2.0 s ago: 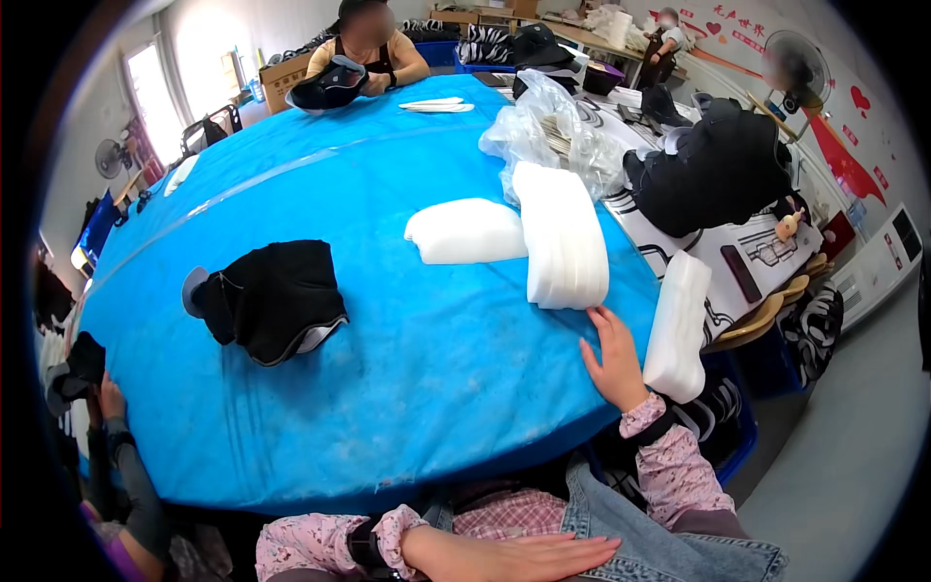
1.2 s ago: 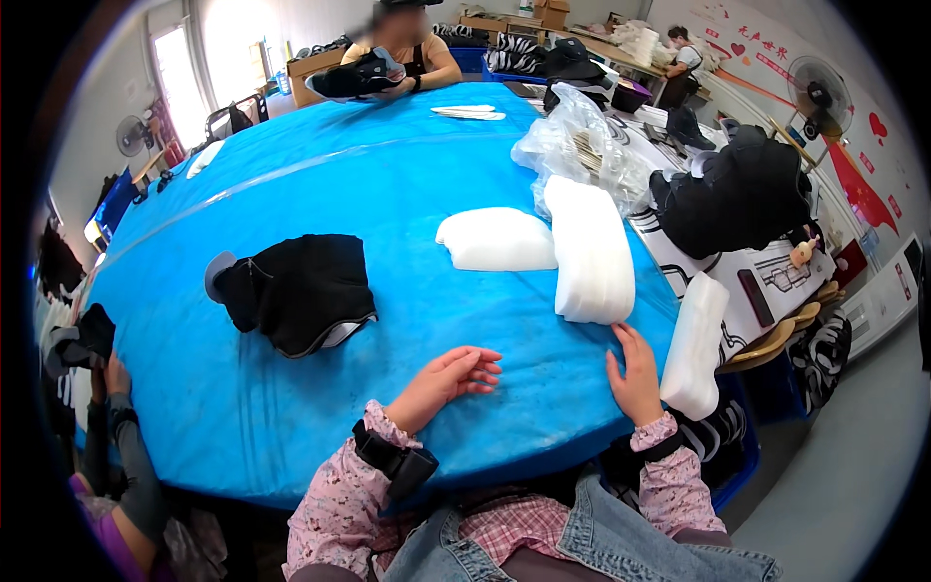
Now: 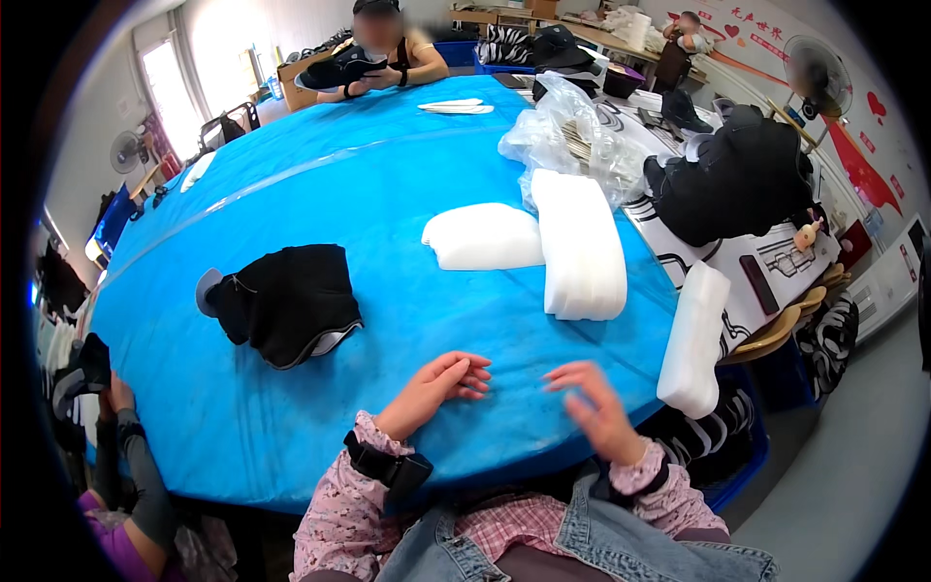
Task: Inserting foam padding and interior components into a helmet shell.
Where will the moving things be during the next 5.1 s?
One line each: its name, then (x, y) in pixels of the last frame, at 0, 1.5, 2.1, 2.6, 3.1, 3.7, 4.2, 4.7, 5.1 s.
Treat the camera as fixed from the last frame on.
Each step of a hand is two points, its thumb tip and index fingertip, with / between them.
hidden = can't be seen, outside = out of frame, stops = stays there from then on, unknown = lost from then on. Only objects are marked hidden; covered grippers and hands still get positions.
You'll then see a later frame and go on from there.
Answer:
thick stack of white foam pads: (580, 246) (580, 246) (580, 246) (572, 247) (565, 265) (512, 244) (471, 261) (530, 221) (526, 263)
thinner stack of white foam pads: (694, 339) (694, 339) (694, 339) (709, 339) (692, 332) (555, 154) (534, 158) (638, 270) (635, 303)
left hand: (465, 358)/(487, 362) (470, 358)/(491, 364) (552, 292)/(518, 236) (572, 246)/(539, 233) (496, 265)/(525, 252) (466, 240)/(508, 234) (460, 220)/(507, 212) (492, 239)/(520, 230) (511, 275)/(490, 246)
right hand: (568, 405)/(552, 389) outside (666, 348)/(701, 315) (729, 353)/(736, 335) (685, 367)/(699, 340) (639, 170)/(620, 80) (618, 135)/(582, 63) (647, 229)/(638, 206) (648, 270)/(653, 230)

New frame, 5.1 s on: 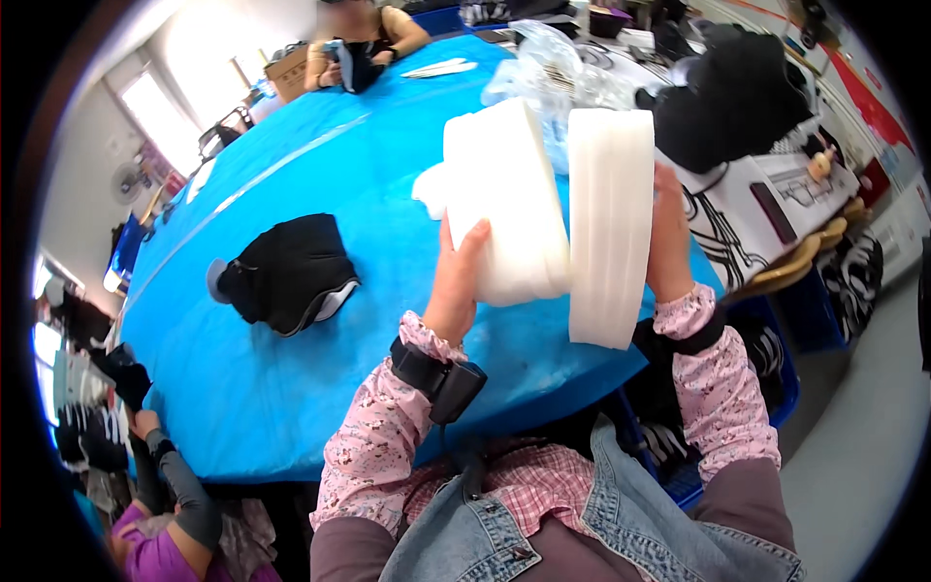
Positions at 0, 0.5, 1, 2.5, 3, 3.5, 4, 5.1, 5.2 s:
thick stack of white foam pads: (505, 204) (532, 198) (536, 159) (619, 278) (599, 267) (609, 244) (617, 241) (654, 217) (657, 216)
thinner stack of white foam pads: (610, 226) (636, 206) (630, 135) (675, 202) (638, 190) (679, 223) (692, 217) (664, 161) (665, 158)
left hand: (486, 217)/(469, 193) (503, 215)/(498, 190) (530, 173)/(543, 160) (582, 243)/(565, 200) (601, 229)/(566, 202) (581, 239)/(596, 240) (567, 276)/(577, 263) (489, 430)/(498, 428) (492, 469)/(508, 458)
right hand: (626, 192)/(631, 153) (675, 136)/(663, 111) (670, 93)/(638, 86) (651, 183)/(606, 210) (623, 329)/(658, 273) (607, 317)/(646, 281) (625, 310)/(675, 273) (678, 282)/(719, 261) (679, 283)/(719, 263)

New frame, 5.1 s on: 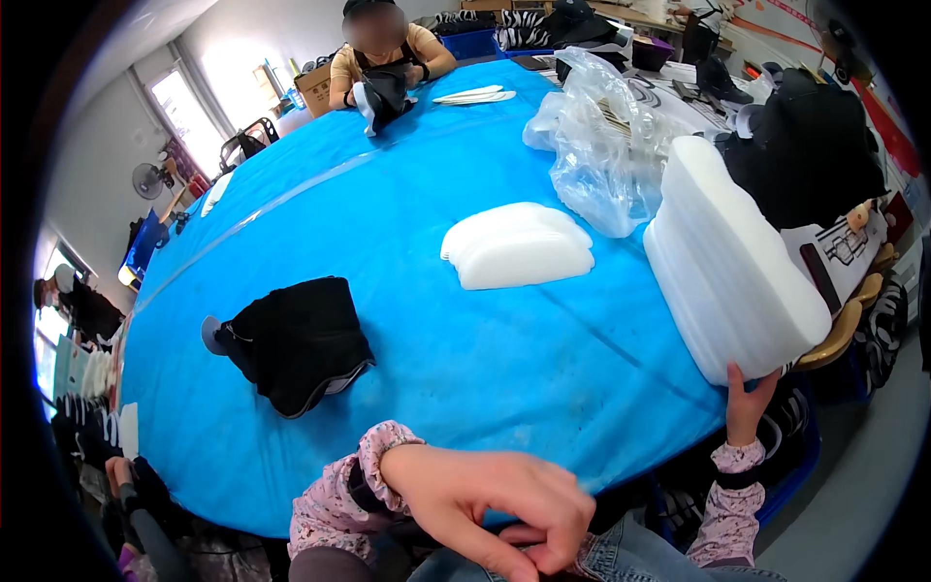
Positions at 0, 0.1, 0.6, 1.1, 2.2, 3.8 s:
thick stack of white foam pads: (706, 284) (708, 283) (707, 286) (711, 281) (814, 320) hidden
thinner stack of white foam pads: (749, 247) (751, 246) (750, 251) (752, 248) (862, 294) hidden
left hand: outside outside outside (589, 541)/(586, 538) (600, 416)/(642, 348) unknown
right hand: (726, 362)/(770, 338) (727, 363)/(769, 340) (723, 368)/(771, 346) (733, 361)/(775, 335) (831, 417)/(859, 404) (790, 222)/(805, 220)

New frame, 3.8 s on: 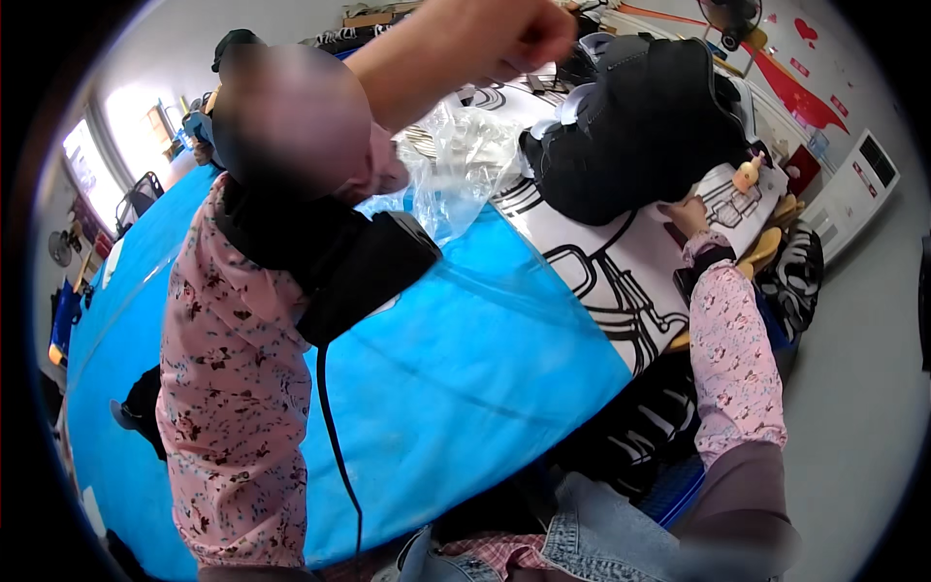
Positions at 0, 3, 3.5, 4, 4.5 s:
black and grey helmet liner: (141, 407) (141, 407) (178, 408) (189, 386) (211, 416)

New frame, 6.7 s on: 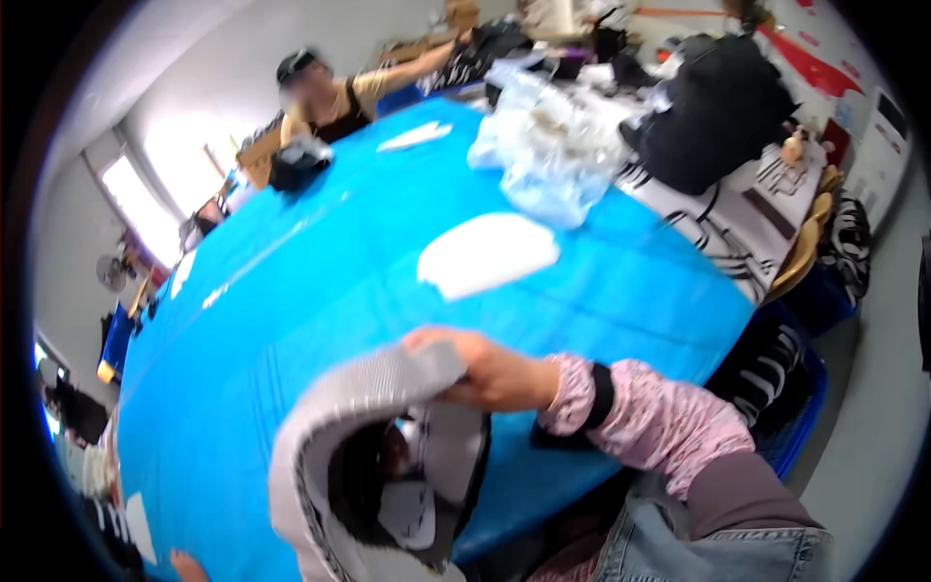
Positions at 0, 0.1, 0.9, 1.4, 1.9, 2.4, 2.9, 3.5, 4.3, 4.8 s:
black and grey helmet liner: (378, 466) (403, 460) (382, 416) (376, 374) (345, 334) (321, 320) (356, 317) (324, 319) (291, 344) (298, 338)
left hand: (333, 391)/(348, 372) (366, 404)/(375, 385) (341, 397)/(334, 361) (278, 393)/(265, 340) (303, 411)/(294, 382) (292, 399)/(271, 373) (316, 390)/(300, 363) (291, 388)/(276, 362) (244, 396)/(225, 382) (266, 390)/(248, 376)
right hand: (425, 402)/(391, 374) (428, 398)/(392, 376) (423, 349)/(420, 325) (429, 338)/(429, 320) (490, 259)/(498, 228) (523, 276)/(548, 242) (517, 260)/(544, 231) (527, 178)/(543, 220) (359, 127)/(323, 101) (565, 153)/(568, 200)

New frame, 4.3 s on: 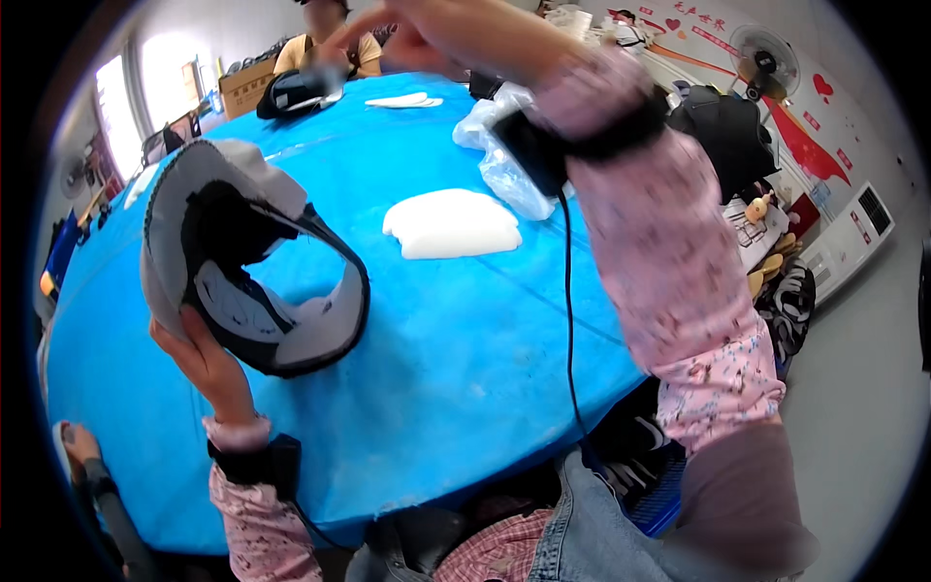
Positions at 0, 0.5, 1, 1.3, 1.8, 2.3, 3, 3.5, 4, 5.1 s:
black and grey helmet liner: (250, 262) (254, 261) (301, 255) (279, 237) (300, 226) (335, 193) (374, 210) (396, 214) (386, 220) (360, 256)
single white foam pad: (454, 227) (454, 227) (454, 227) (459, 229) (514, 104) (329, 300) (344, 313) (369, 310) (361, 321) (365, 297)
left hand: (190, 307)/(173, 288) (210, 309)/(193, 291) (235, 289)/(177, 266) (227, 271)/(233, 248) (268, 265)/(274, 233) (304, 320)/(325, 256) (315, 310)/(331, 284) (344, 293)/(332, 300) (334, 294)/(318, 311) (314, 331)/(328, 268)
right hand: (406, 64)/(382, 31) (570, 146)/(555, 187) (485, 255)/(511, 222) (487, 254)/(514, 237) (589, 158)/(567, 173) (405, 219)/(413, 250) (367, 308)/(356, 282) (369, 308)/(388, 298) (369, 312)/(379, 304) (382, 273)/(406, 286)

